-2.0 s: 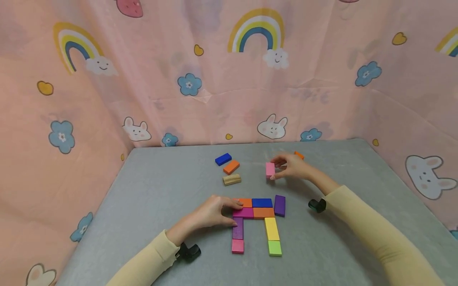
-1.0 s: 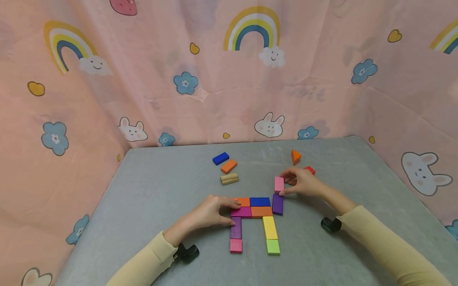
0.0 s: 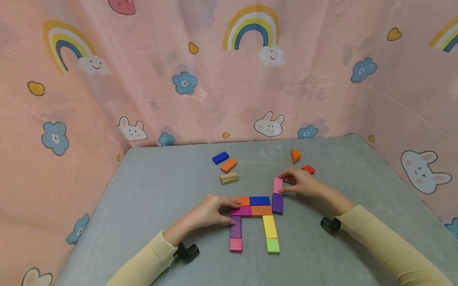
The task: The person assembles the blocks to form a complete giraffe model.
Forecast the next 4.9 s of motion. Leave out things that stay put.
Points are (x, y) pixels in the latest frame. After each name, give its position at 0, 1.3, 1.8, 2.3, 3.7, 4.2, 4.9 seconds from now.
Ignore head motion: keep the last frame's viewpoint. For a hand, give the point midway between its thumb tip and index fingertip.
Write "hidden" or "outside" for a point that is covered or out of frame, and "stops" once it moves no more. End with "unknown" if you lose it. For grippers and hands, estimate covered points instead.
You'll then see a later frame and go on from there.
right hand: (285, 184) (283, 182) (261, 165) (242, 172) (250, 179) (244, 177) (242, 179)

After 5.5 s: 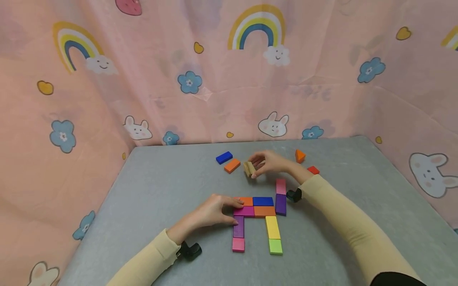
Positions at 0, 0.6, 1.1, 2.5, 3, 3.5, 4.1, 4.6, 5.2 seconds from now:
natural wood block: (250, 169) (276, 167) (280, 170) stops
right hand: (256, 169) (282, 166) (287, 170) (287, 169) (283, 159) (256, 154) (242, 161) (241, 161) (241, 165)

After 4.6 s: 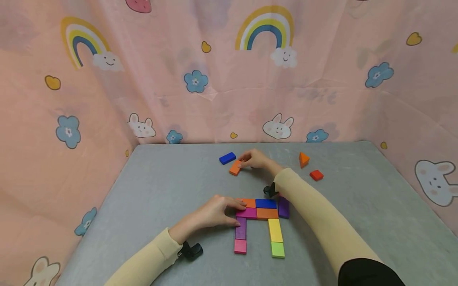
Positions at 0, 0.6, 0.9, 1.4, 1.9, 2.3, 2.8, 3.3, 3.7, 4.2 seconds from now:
orange rectangular block: (236, 168) (239, 169) (238, 169) (246, 162) (274, 160) (283, 160) stops
right hand: (245, 162) (245, 166) (245, 168) (253, 161) (280, 158) (289, 158) stops

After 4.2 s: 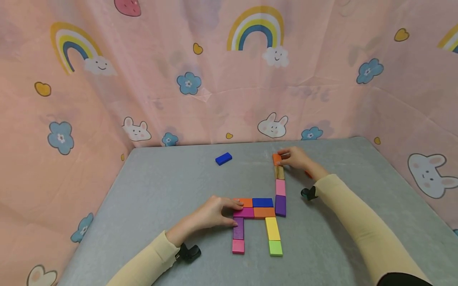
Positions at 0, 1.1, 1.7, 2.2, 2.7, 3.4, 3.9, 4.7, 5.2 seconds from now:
small red block: (311, 173) (311, 173) (311, 173) (312, 172) (312, 172) (309, 170) (293, 155) (278, 148) (277, 149)
right hand: (283, 158) (283, 157) (304, 155) (319, 170) (317, 171) (315, 170) (299, 155) (284, 147) (283, 148)

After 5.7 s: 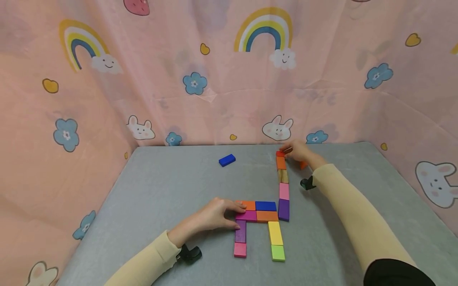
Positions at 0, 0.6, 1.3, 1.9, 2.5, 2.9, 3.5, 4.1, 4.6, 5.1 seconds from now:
orange triangular block: (303, 165) (303, 165) (303, 165) (303, 165) (303, 165) (306, 160) (304, 159) (304, 157) (297, 152) (295, 154)
right hand: (288, 153) (287, 152) (286, 152) (290, 148) (309, 153) (309, 161) (310, 161) (312, 155) (306, 150) (303, 152)

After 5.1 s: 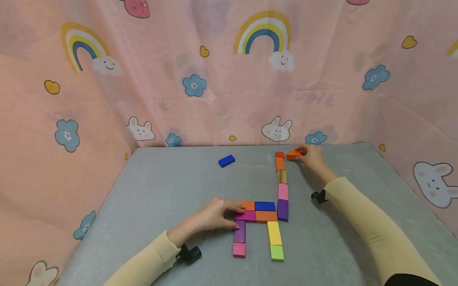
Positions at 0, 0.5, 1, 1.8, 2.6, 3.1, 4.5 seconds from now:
right hand: (302, 153) (300, 154) (301, 154) (303, 152) (288, 193) (288, 196) (289, 198)

